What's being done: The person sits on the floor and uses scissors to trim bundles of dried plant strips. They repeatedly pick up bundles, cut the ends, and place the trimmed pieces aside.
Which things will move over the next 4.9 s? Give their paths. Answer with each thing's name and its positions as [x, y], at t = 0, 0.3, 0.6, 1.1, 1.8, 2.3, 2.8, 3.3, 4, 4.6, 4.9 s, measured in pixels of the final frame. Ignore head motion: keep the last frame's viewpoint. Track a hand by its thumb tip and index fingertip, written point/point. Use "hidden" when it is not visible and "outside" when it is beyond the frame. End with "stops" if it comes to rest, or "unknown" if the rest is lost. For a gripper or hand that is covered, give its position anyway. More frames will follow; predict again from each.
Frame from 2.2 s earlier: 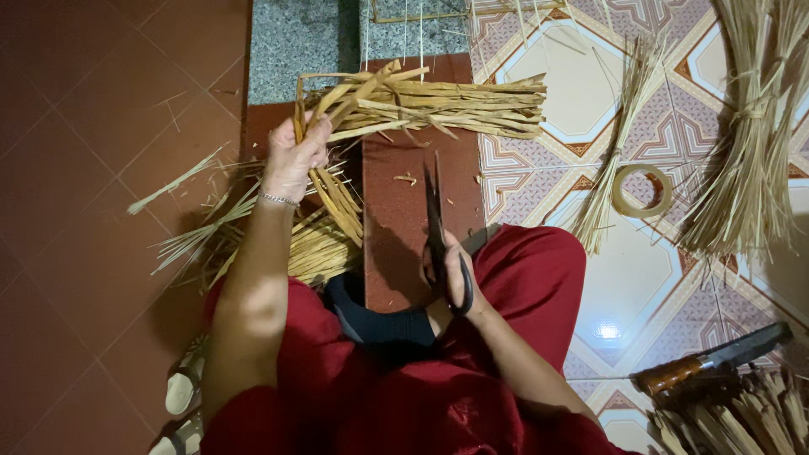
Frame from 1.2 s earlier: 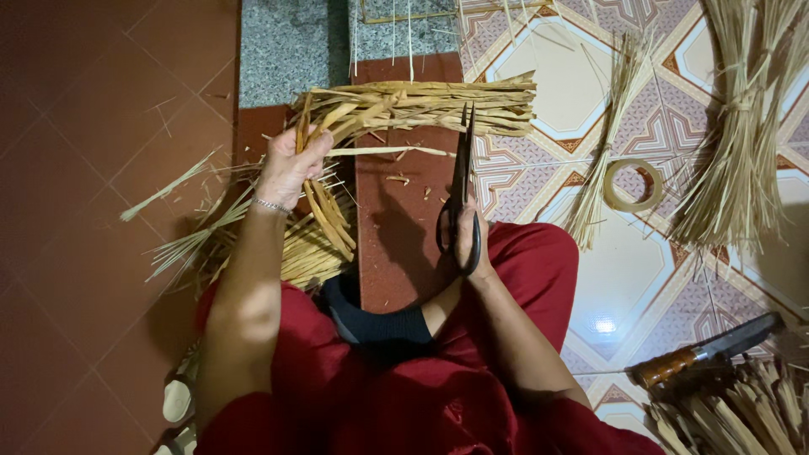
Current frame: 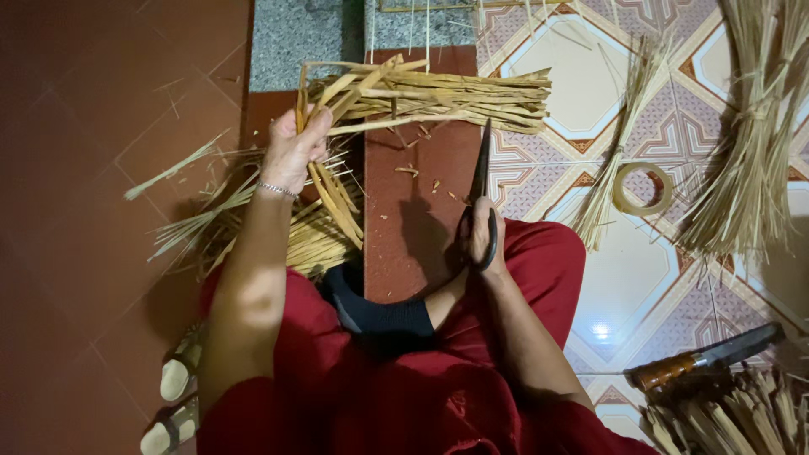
large black scissors: [478, 202] [446, 203] [437, 187] [436, 201] [413, 236] [407, 236] stops
bunch of dried plant strips: [311, 126] [318, 125] [323, 135] [307, 127] [258, 116] [294, 137] [343, 142] [384, 98] [390, 90] hidden hidden
left hand: [329, 112]/[331, 118] [334, 111]/[337, 115] [339, 121]/[341, 123] [319, 106]/[323, 115] [260, 78]/[261, 88] [229, 103]/[262, 116] [309, 112]/[315, 124] [347, 83]/[344, 89] [459, 175]/[471, 168] [332, 126]/[334, 125] [436, 152]/[448, 132]
right hand: [479, 201]/[462, 202] [430, 209]/[458, 188] [421, 198]/[446, 169] [423, 202]/[440, 189] [431, 245]/[429, 235] [402, 208]/[374, 188] [470, 139]/[468, 134] [494, 92]/[486, 97] [477, 79]/[471, 88] [485, 80]/[475, 90] [477, 86]/[469, 95]

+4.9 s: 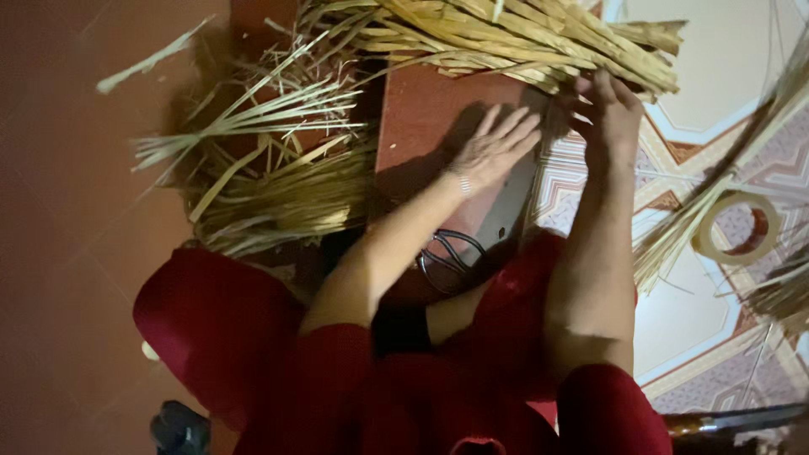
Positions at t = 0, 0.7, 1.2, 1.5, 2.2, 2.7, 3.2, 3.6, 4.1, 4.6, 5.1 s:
large black scissors: [436, 250] [436, 250] [436, 250] [436, 250] [436, 250] [436, 250] [436, 250] [436, 250] [436, 250] [455, 222] [468, 209]
bunch of dried plant strips: hidden hidden [321, 152] [314, 152] [495, 125] [517, 145] [495, 155] [501, 148] [487, 123] [457, 78] [430, 64]
left hand: [513, 143]/[538, 120] [325, 170]/[316, 142] [318, 170]/[322, 152] [317, 161]/[305, 140] [470, 157]/[470, 131] [504, 156]/[498, 135] [501, 142]/[502, 134] [513, 131]/[511, 97] [492, 131]/[488, 130] [481, 84]/[482, 81] [469, 66]/[471, 56]
right hand: [606, 67]/[587, 75] [595, 77]/[590, 77] [577, 96]/[575, 96] [572, 108]/[566, 111] [556, 132]/[547, 106] [575, 136]/[567, 122] [530, 143]/[525, 129] [522, 142]/[520, 124] [523, 152]/[520, 136] [461, 232]/[481, 211] [477, 211]/[488, 189]

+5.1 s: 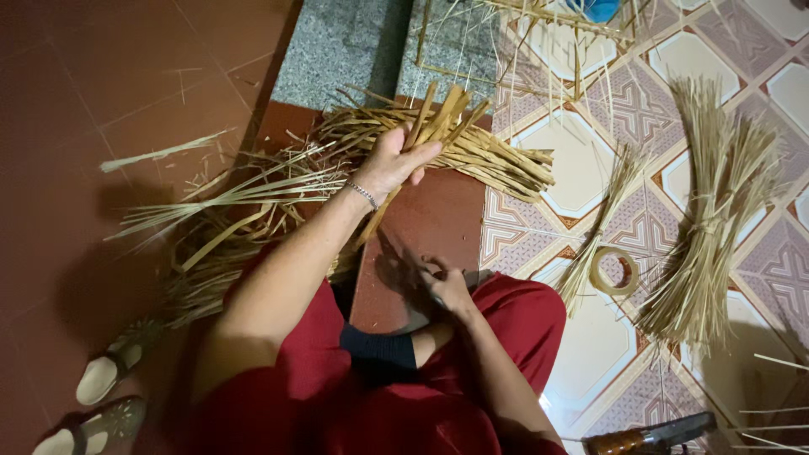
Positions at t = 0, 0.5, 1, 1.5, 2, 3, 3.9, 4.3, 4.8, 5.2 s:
large black scissors: [417, 268] [496, 226] [505, 223] [513, 234] [481, 235] [495, 231] [486, 226] [484, 234] [510, 221] [508, 235]
bunch of dried plant strips: [415, 145] [428, 179] [437, 186] [435, 182] [439, 178] [445, 195] [444, 199] [447, 200] [461, 211] [450, 204]
left hand: [439, 145]/[437, 143] [456, 183]/[453, 185] [460, 197]/[457, 198] [457, 190]/[453, 186] [455, 181]/[452, 183] [461, 198]/[453, 195] [456, 198]/[450, 193] [457, 197]/[449, 198] [454, 196]/[458, 190] [447, 188]/[442, 189]
right hand: [423, 271]/[429, 255] [513, 252]/[484, 209] [503, 249]/[493, 206] [520, 250]/[489, 220] [492, 251]/[464, 217] [503, 245]/[470, 224] [485, 246]/[471, 216] [492, 243]/[462, 230] [475, 221]/[471, 223] [503, 242]/[489, 218]

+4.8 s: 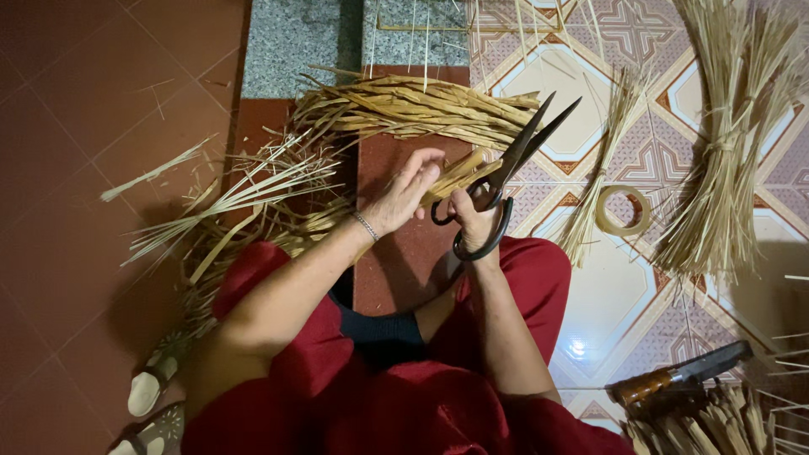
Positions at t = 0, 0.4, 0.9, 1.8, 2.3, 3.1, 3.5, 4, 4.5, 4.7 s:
large black scissors: [496, 183] [491, 199] [452, 206] [460, 197] [487, 194] [567, 190] [532, 211] [466, 230] [465, 228] [458, 227]
bunch of dried plant strips: [445, 181] [431, 175] [426, 167] [433, 178] [450, 186] [453, 179] [393, 170] [338, 166] [317, 152] [329, 152]
left hand: [433, 167]/[440, 159] [424, 159]/[421, 161] [415, 150]/[420, 160] [427, 161]/[426, 174] [437, 176]/[429, 177] [440, 227]/[446, 241] [336, 108]/[346, 116] [267, 76]/[279, 79] [319, 88]/[316, 84] [354, 112]/[341, 106]
right hand: [460, 189]/[458, 191] [489, 207]/[475, 184] [458, 218]/[433, 205] [468, 210]/[442, 203] [460, 193]/[462, 185] [526, 176]/[556, 161] [485, 211]/[513, 187] [436, 237]/[452, 217] [450, 225]/[453, 222] [450, 228]/[453, 214]

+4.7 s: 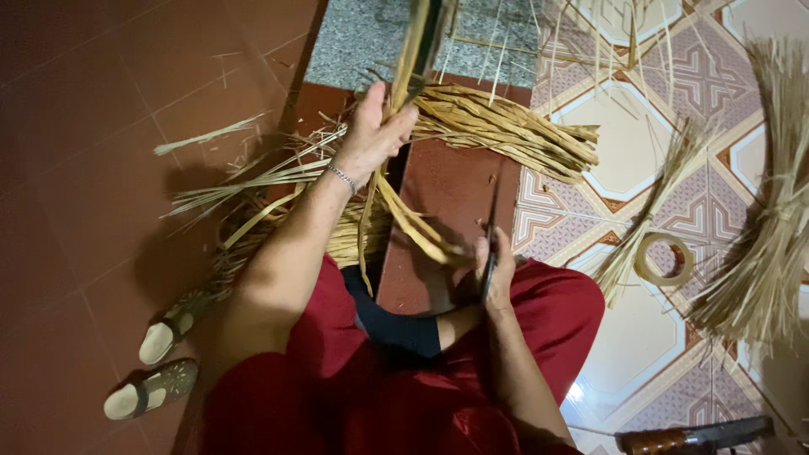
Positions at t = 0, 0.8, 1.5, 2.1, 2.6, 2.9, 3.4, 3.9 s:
large black scissors: [490, 240] [485, 224] [471, 234] [475, 231] [507, 222] [505, 229] [482, 233] [515, 222]
bunch of dried plant strips: [383, 145] [422, 162] [429, 161] [426, 161] [422, 164] [420, 162] [411, 154] [403, 151]
left hand: [416, 110]/[403, 102] [447, 172]/[443, 149] [452, 170]/[449, 143] [449, 172]/[449, 137] [441, 175]/[446, 140] [438, 174]/[441, 137] [430, 137]/[429, 139] [417, 137]/[417, 148]
right hand: [483, 240]/[487, 227] [489, 227]/[469, 216] [480, 243]/[461, 216] [508, 236]/[456, 216] [529, 236]/[488, 209] [516, 239]/[485, 223] [509, 236]/[468, 220] [540, 227]/[498, 211]

